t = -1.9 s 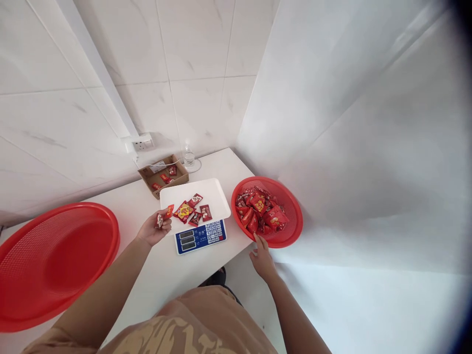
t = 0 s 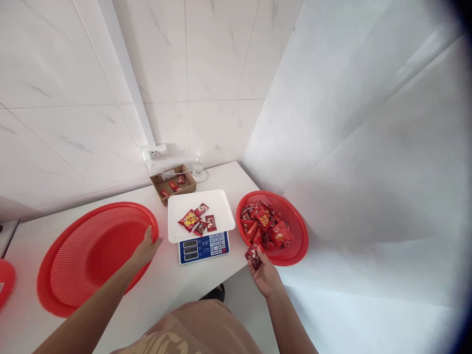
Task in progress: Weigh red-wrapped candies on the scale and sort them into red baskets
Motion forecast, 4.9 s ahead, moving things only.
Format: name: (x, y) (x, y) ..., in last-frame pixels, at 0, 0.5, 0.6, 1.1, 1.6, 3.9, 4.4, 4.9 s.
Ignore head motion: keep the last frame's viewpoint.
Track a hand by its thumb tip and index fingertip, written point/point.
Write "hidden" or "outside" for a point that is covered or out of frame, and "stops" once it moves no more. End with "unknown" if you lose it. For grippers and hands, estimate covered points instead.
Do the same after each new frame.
large red mesh basket: (100, 256) (113, 256) stops
dark red wrapped candy: (200, 227) (201, 224) (200, 223) (158, 223) (144, 245) hidden hidden hidden
large red cartoon snack packet: (280, 234) (280, 234) (280, 234) (280, 234) (280, 234) hidden (221, 241) (210, 252)
left hand: (162, 234)/(150, 224) (204, 229)/(200, 208) (200, 226)/(201, 208) (160, 222)/(161, 207) (208, 225)/(205, 208) (168, 232)/(166, 226) (220, 232)/(221, 230) (205, 242)/(203, 244)
right hand: (256, 247)/(255, 245) (257, 253)/(255, 251) (258, 255)/(257, 253) (254, 249)/(253, 248) (250, 248)/(249, 246) (285, 227)/(286, 225) (236, 252)/(234, 245) (218, 250)/(220, 257)

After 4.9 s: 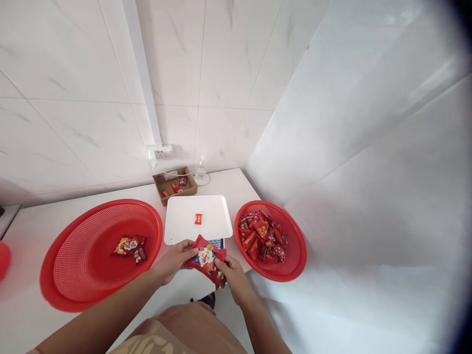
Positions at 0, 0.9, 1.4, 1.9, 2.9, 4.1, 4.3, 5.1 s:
small red candy with white face print: hidden hidden hidden hidden hidden (231, 256) (208, 237) (201, 229)
large red cartoon snack packet: (205, 259) (183, 224) stops
dark red packet with white label: hidden hidden hidden hidden hidden (244, 253) (243, 253) (221, 264)
left hand: (201, 249)/(199, 250) (184, 274)/(185, 275) (207, 266)/(203, 266) (218, 261)/(214, 262) (217, 261)/(214, 261) (231, 254)/(229, 254) (208, 238)/(204, 237) (222, 261)/(220, 266)
right hand: (214, 258)/(214, 266) (260, 260)/(263, 256) (272, 245)/(277, 241) (355, 250)/(344, 244) (316, 246)/(326, 223) (237, 250)/(236, 246) (236, 250)/(235, 249) (219, 269)/(218, 266)

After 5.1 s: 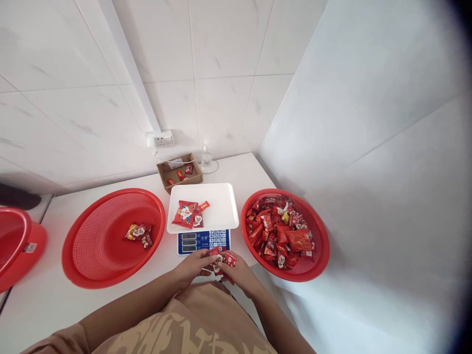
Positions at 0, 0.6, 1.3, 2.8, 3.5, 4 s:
dark red packet with white label: (218, 258) (211, 226) (214, 219) stops
red packet with white dots: (229, 260) (236, 257) (225, 261) (220, 263) (216, 265) (205, 217)
left hand: (219, 255)/(218, 259) (210, 221)/(205, 218) (221, 265)/(220, 257) (221, 260)/(216, 265) (219, 265)/(212, 266) (205, 215)/(205, 213)
right hand: (216, 263)/(217, 258) (224, 254)/(224, 254) (218, 263)/(225, 240) (219, 262)/(228, 273) (218, 268)/(225, 275) (222, 266)/(221, 265)

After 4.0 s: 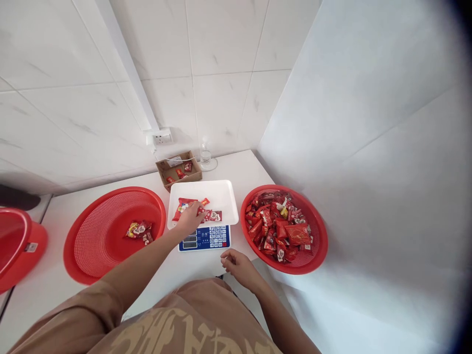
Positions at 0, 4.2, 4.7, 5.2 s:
large red mesh basket: (115, 234) hidden (77, 216) (88, 224)
right hand: (222, 261)/(221, 260) (192, 287)/(196, 274) (193, 280)/(196, 268) (191, 269)/(194, 259)

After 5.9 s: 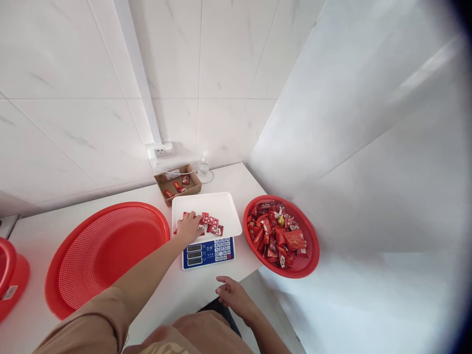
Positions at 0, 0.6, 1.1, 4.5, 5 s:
small red candy with white face print: (201, 229) (151, 237) (160, 243) stops
large red cartoon snack packet: (186, 222) (147, 245) (111, 266) stops
dark red packet with white label: (217, 230) (217, 230) (218, 228) (142, 245) (142, 245)
red packet with white dots: (211, 221) (211, 221) (215, 219) (136, 238) (136, 238)
left hand: (203, 229)/(202, 220) (158, 234)/(154, 218) (216, 232)/(222, 225) (230, 252)/(230, 257) (212, 239)/(210, 241)
right hand: (216, 290)/(214, 279) (213, 285)/(211, 275) (226, 286)/(223, 275) (280, 228)/(277, 233) (231, 236)/(230, 242)

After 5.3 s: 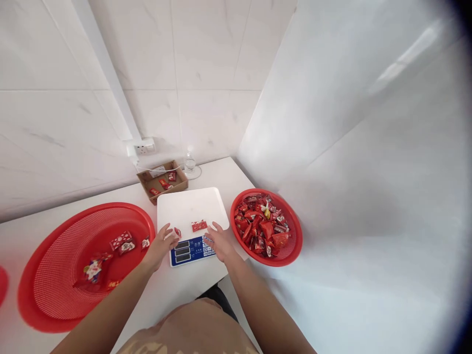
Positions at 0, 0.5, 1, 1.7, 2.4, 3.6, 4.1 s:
orange-red patterned snack packet: hidden hidden hidden (257, 228) (184, 261) (184, 265) (189, 262)
red packet with white label: hidden hidden (265, 238) (268, 232) (188, 270) (167, 285) (168, 288)
slim red wrapped candy: hidden hidden hidden (277, 240) (213, 260) (205, 261) (206, 257)
left hand: (177, 231)/(174, 224) (184, 264)/(184, 263) (188, 272)/(190, 271) (195, 268)/(198, 263) (186, 270)/(186, 257) (177, 260)/(184, 257) (177, 264)/(181, 264)
right hand: (208, 227)/(210, 223) (259, 245)/(262, 237) (267, 238)/(270, 232) (266, 238)/(271, 236) (203, 258)/(204, 258) (191, 263)/(190, 258) (192, 259)/(195, 258)

